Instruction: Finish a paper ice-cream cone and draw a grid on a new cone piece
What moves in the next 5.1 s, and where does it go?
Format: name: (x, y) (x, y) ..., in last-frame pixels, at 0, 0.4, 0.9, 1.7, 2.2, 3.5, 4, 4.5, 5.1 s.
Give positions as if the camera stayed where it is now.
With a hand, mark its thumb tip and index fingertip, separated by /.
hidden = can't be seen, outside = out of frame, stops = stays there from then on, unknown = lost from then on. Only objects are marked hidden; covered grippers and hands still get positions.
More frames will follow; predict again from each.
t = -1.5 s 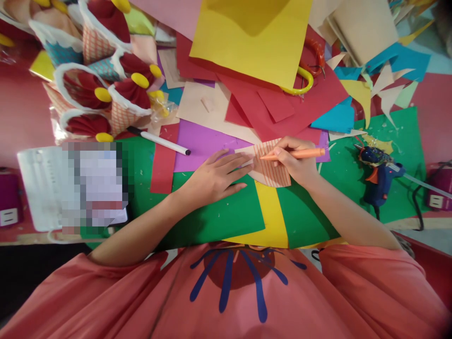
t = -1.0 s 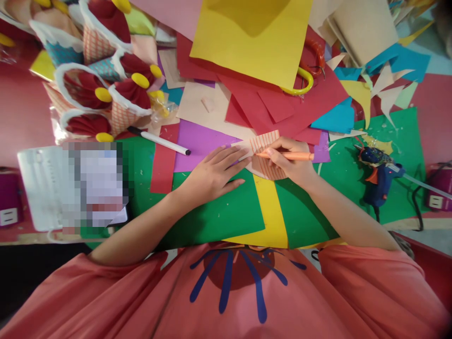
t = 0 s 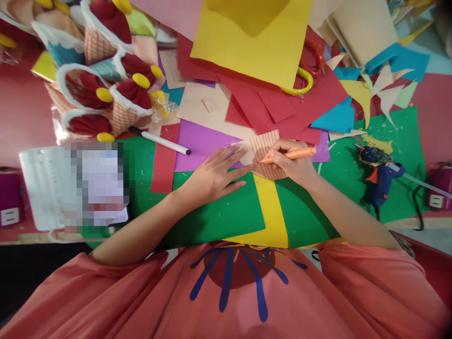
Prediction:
striped beige paper cone piece: (266, 155) (265, 155) (266, 156) (266, 156) (271, 167) (271, 167) (271, 168) (269, 162) (269, 162)
right hand: (266, 152)/(269, 162) (268, 153)/(272, 166) (267, 157)/(272, 169) (266, 164)/(276, 175) (272, 145)/(264, 152) (264, 149)/(260, 157) (264, 150)/(261, 159) (267, 149)/(261, 154) (266, 150)/(263, 161)

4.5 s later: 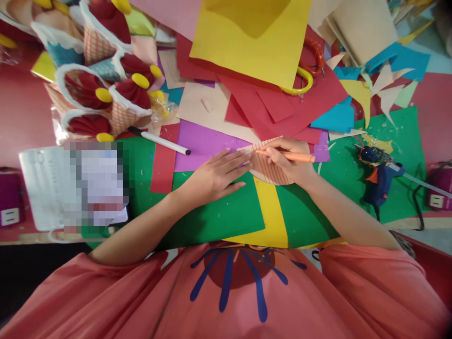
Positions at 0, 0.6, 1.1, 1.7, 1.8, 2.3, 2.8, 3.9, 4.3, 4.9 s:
right hand: (266, 149)/(261, 154) (265, 150)/(263, 161) (267, 150)/(265, 162) (264, 151)/(259, 159) (263, 152)/(259, 159) (266, 152)/(262, 160) (263, 152)/(259, 160) (265, 157)/(264, 169) (264, 160)/(266, 172) (268, 155)/(262, 163)

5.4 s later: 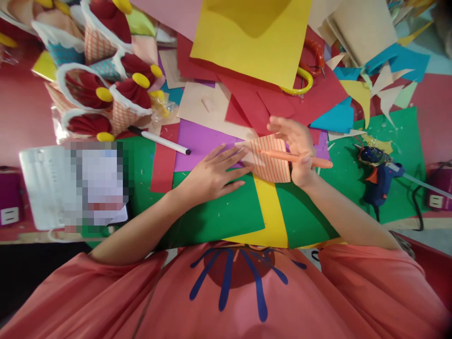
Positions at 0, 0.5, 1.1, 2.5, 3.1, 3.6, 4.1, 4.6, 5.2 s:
orange marker pen: (296, 158) (284, 153) (285, 154) (286, 156) (289, 159) (284, 156) (286, 157) (287, 158) (294, 153)
striped beige paper cone piece: (268, 158) (272, 167) (272, 167) (270, 162) (269, 158) stops
left hand: (242, 181)/(252, 169) (244, 185)/(253, 167) (244, 184)/(253, 167) (243, 179)/(252, 162) (242, 178)/(251, 159) stops
right hand: (303, 156)/(273, 129) (264, 148)/(261, 151) (265, 148)/(261, 154) (264, 152)/(265, 163) (267, 154)/(265, 161) (263, 153)/(262, 158) (264, 153)/(262, 159) (264, 156)/(265, 166) (271, 148)/(273, 160)

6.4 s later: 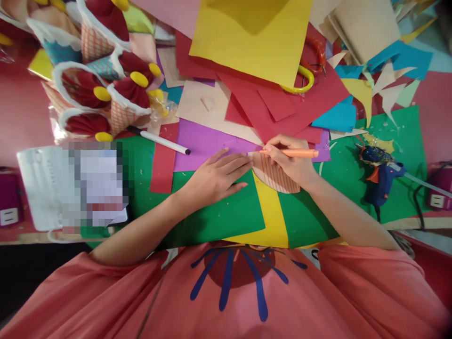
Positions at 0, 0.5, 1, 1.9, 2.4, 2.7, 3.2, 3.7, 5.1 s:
right hand: (264, 146)/(266, 154) (263, 147)/(265, 156) (262, 150)/(264, 159) (262, 153)/(269, 164) (263, 153)/(265, 163) (264, 153)/(269, 164) (265, 157)/(269, 168) (265, 159)/(270, 171) (260, 146)/(273, 161)

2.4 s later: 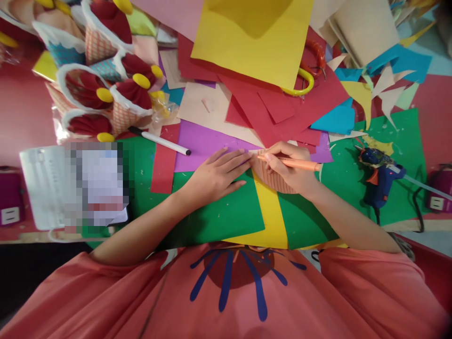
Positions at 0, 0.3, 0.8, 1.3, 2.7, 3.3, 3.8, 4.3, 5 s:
left hand: (246, 182)/(253, 162) (244, 181)/(253, 164) (244, 181)/(253, 166) (244, 181)/(252, 166) (249, 189)/(258, 172) (249, 187)/(257, 167) stops
right hand: (263, 154)/(265, 164) (264, 154)/(269, 165) (265, 158)/(269, 169) (265, 161)/(270, 172) (260, 148)/(273, 162) (261, 149)/(274, 163) (260, 153)/(273, 166) (259, 158)/(271, 169) (260, 162)/(272, 172)

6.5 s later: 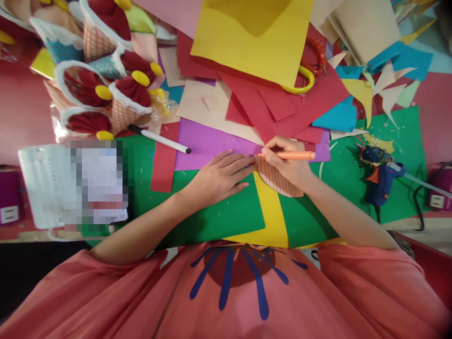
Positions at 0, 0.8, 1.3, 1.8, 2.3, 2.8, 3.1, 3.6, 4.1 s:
orange marker pen: (287, 155) (288, 156) (287, 159) (340, 145) (318, 160) (297, 171) (281, 184) (310, 150) (293, 148)
striped beige paper cone piece: (281, 174) (281, 174) (281, 174) (285, 171) (281, 177) (241, 171) (234, 168) (241, 170) (243, 173)
left hand: (248, 185)/(255, 167) (249, 184)/(254, 166) (249, 184)/(255, 165) (248, 184)/(258, 168) (250, 188)/(259, 167) (230, 154)/(237, 140) (228, 153)/(235, 147) (246, 181)/(255, 155) (250, 187)/(257, 159)
right hand: (261, 150)/(266, 159) (259, 154)/(266, 163) (260, 161)/(268, 169) (319, 118)/(294, 126) (295, 154)/(301, 144) (269, 169)/(274, 157) (257, 180)/(261, 175) (296, 134)/(278, 136) (272, 140)/(268, 142)

